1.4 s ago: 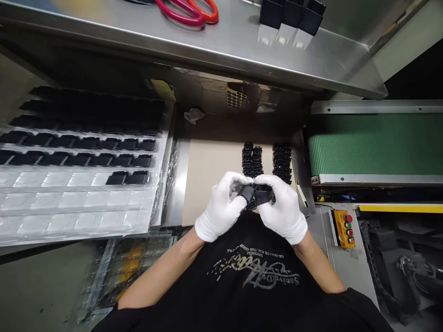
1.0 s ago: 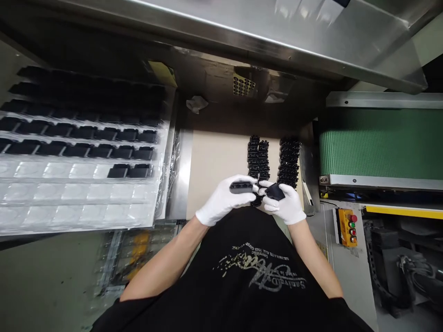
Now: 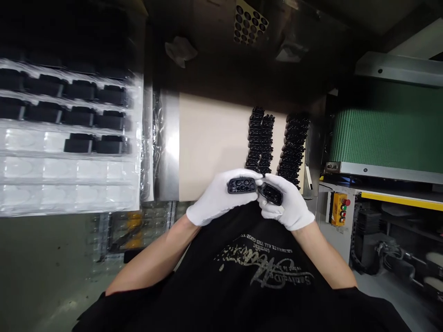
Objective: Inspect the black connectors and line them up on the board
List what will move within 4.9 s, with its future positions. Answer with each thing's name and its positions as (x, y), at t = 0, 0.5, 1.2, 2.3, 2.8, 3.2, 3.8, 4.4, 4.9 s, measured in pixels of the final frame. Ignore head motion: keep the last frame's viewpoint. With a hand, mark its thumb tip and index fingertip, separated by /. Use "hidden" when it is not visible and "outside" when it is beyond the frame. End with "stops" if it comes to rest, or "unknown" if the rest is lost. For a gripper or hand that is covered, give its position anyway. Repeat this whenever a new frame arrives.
black connector: (242, 185) (239, 182) (239, 177) (245, 170) (242, 192) (243, 203) (252, 207) (260, 209) (268, 211)
black connector: (271, 194) (267, 186) (261, 175) (289, 169) (290, 197) (282, 206) (278, 212) (286, 205) (289, 203)
left hand: (260, 197)/(262, 178) (259, 191)/(261, 173) (259, 186)/(259, 170) (249, 162)/(263, 173) (263, 202)/(254, 196) (240, 189)/(246, 206) (255, 213)/(252, 212) (265, 213)/(260, 212) (272, 213)/(267, 210)
right hand: (264, 174)/(259, 187) (262, 162)/(264, 186) (249, 202)/(254, 159) (281, 178)/(276, 163) (275, 198)/(274, 189) (272, 205)/(273, 205) (275, 215)/(276, 213) (284, 206)/(285, 204) (287, 203)/(288, 201)

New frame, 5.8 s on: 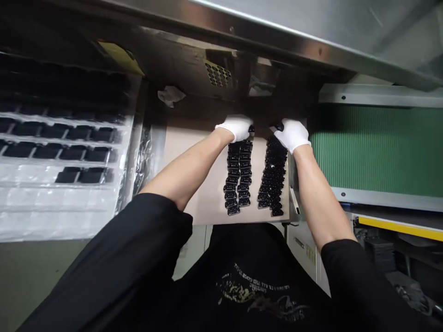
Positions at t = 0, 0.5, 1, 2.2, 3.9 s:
black connector: (278, 126) (274, 136) hidden (273, 136) (273, 136)
left hand: (248, 137)/(248, 132) (249, 137)/(248, 140) (248, 139)/(248, 139) (234, 220)/(230, 207) (215, 197)/(210, 184)

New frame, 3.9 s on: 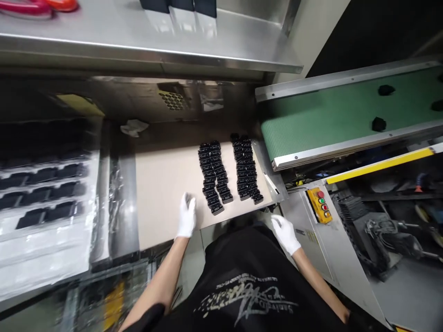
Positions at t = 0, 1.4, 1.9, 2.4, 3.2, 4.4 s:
black connector: hidden hidden hidden (408, 212) (416, 210) (425, 208)
black connector: hidden hidden hidden (429, 239) outside outside
left hand: (193, 200)/(186, 194) (191, 165)/(191, 161) unknown

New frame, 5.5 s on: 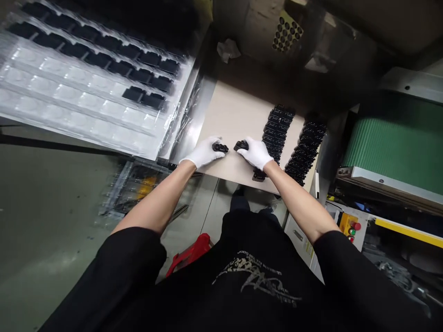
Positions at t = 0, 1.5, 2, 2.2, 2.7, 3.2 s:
black connector: (220, 148) (300, 198) hidden hidden hidden hidden
black connector: (242, 146) (305, 193) hidden hidden hidden hidden
black connector: hidden (307, 224) outside outside outside hidden
black connector: hidden (342, 236) outside outside outside hidden
left hand: (224, 155)/(222, 149) (313, 218)/(310, 215) outside outside outside outside/(441, 312)
right hand: (239, 151)/(242, 149) (343, 235)/(339, 230) outside outside outside outside

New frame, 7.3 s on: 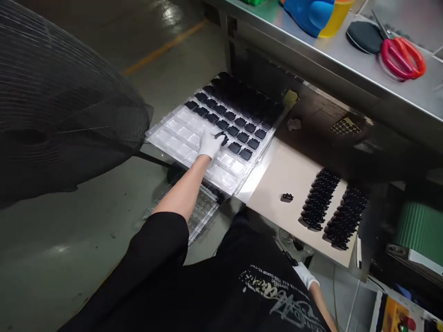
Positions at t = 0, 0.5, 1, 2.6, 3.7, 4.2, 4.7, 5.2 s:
black connector: (287, 197) (287, 197) (285, 203) (200, 193) hidden hidden hidden hidden
black air blow gun with hose: hidden (288, 266) (287, 268) (265, 282) (339, 283) hidden hidden hidden
left hand: (223, 138)/(216, 136) (225, 140)/(222, 138) (285, 208)/(289, 201) (207, 198)/(203, 196) (215, 238)/(212, 235) unknown

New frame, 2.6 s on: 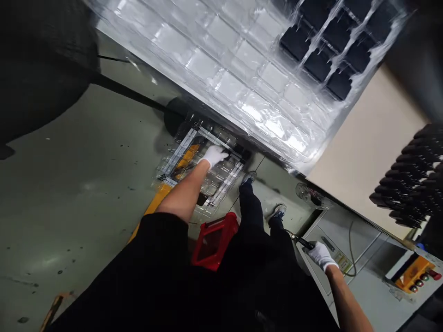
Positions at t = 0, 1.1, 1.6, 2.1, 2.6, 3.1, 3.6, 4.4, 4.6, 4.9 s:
black air blow gun with hose: (305, 243) (380, 248) hidden hidden hidden hidden hidden hidden hidden hidden
left hand: (236, 158)/(230, 155) (251, 204)/(248, 200) unknown
right hand: (304, 250)/(304, 251) (382, 246)/(382, 244) (386, 278)/(389, 276) outside outside outside outside outside outside outside

